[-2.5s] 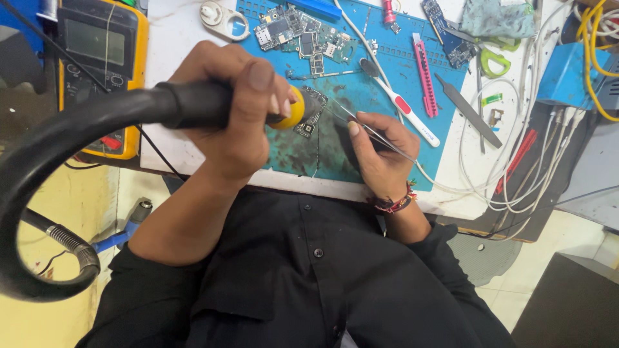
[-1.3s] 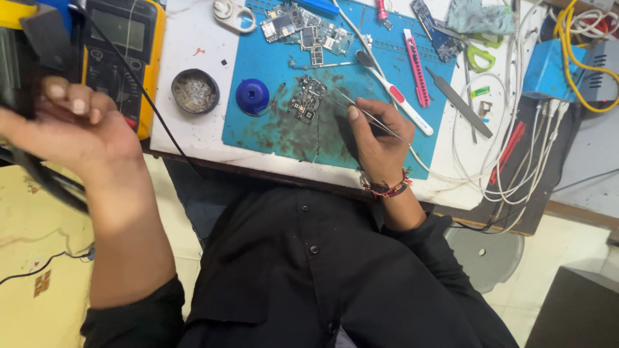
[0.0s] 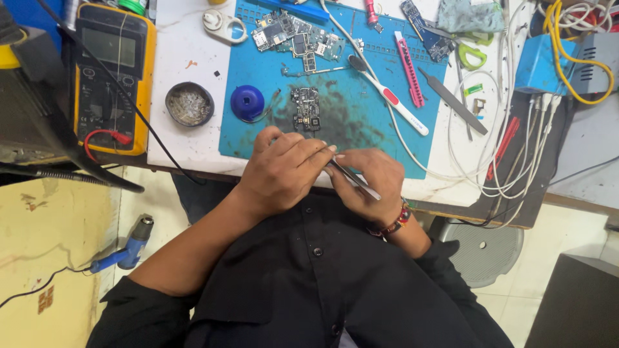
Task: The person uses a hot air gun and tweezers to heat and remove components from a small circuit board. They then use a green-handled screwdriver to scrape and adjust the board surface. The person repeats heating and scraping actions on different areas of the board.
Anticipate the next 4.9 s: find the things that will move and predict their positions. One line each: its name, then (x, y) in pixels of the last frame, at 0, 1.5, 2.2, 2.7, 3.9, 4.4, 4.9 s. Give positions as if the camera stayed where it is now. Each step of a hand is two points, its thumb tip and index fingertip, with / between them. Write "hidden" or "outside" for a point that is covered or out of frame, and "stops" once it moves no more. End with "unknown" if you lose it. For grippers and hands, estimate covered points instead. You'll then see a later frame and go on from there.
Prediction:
metal tweezers: (352, 178) (271, 106) stops
left hand: (316, 165)/(331, 145) (300, 102)/(297, 98) stops
right hand: (331, 166)/(342, 155) (355, 136)/(362, 132) (350, 138)/(357, 135) stops

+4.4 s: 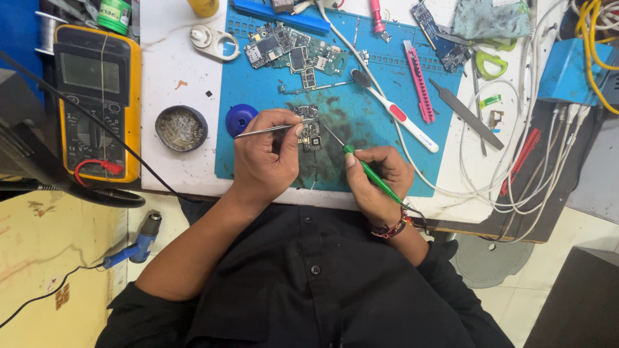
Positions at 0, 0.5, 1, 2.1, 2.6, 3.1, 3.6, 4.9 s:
metal tweezers: (271, 130) (270, 130) (254, 128) (238, 138) (248, 143) (253, 145) (257, 146) (258, 147)
green-handled pointed tool: (368, 171) (368, 172) (356, 164) (341, 145) (358, 165) (357, 173) (359, 175) (360, 178)
left hand: (300, 124)/(294, 119) (300, 125)/(294, 119) (284, 123)/(277, 112) (270, 138)/(261, 126) (274, 139)/(270, 133) (280, 139)/(275, 135) stops
right hand: (352, 156)/(360, 155) (353, 157)/(361, 156) (327, 157)/(344, 133) (325, 152)/(331, 121) (337, 151)/(345, 119) (341, 158)/(348, 153) (339, 160)/(347, 161) (340, 162)/(346, 163)

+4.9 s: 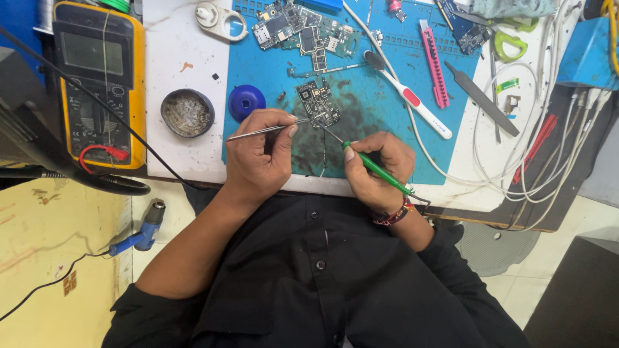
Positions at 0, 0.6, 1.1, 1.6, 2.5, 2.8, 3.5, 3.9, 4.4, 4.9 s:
metal tweezers: (266, 130) (266, 130) (265, 129) (266, 129) (265, 128) (276, 127) (272, 123) (317, 179) (426, 169) (402, 164)
green-handled pointed tool: (370, 164) (370, 165) (370, 163) (371, 165) (526, 215) outside hidden hidden hidden hidden
small black circuit board: (318, 103) (318, 103) (318, 103) (318, 103) (318, 103) (318, 103) (318, 103) (318, 103) (333, 104) (336, 109)
left hand: (292, 124)/(288, 119) (292, 124)/(287, 120) (292, 124)/(287, 120) (292, 124)/(287, 120) (298, 125)/(294, 117) (306, 125)/(298, 113) (302, 122)/(295, 113) (337, 165)/(334, 154) (321, 133)/(346, 95) (337, 129)/(333, 91)
right hand: (350, 147)/(357, 148) (349, 148)/(358, 149) (350, 146)/(357, 149) (350, 147)/(357, 148) (513, 175)/(515, 181) outside outside (352, 164)/(366, 140) (409, 150)/(416, 129) (386, 150)/(397, 131)

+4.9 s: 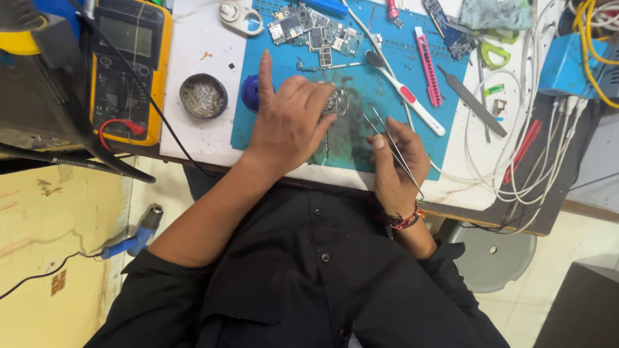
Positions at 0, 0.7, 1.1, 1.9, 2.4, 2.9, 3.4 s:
black and yellow hot air gun: (46, 77) (46, 77) (53, 96) (341, 117) (291, 127) (331, 33) (328, 31)
metal tweezers: (395, 152) (394, 148) (388, 147) (335, 141) (373, 134) (409, 129) (389, 119)
left hand: (334, 118)/(331, 81) (313, 141)/(293, 112) (86, 114)/(46, 106) (304, 202)/(298, 187) (257, 159)/(251, 99) outside/(332, 20) outside/(327, 22)
right hand: (379, 139)/(389, 121) (377, 140)/(390, 123) (372, 140)/(381, 123) (315, 133)/(315, 110) (318, 150)/(337, 115) (393, 122)/(398, 104) (379, 119)/(386, 111)

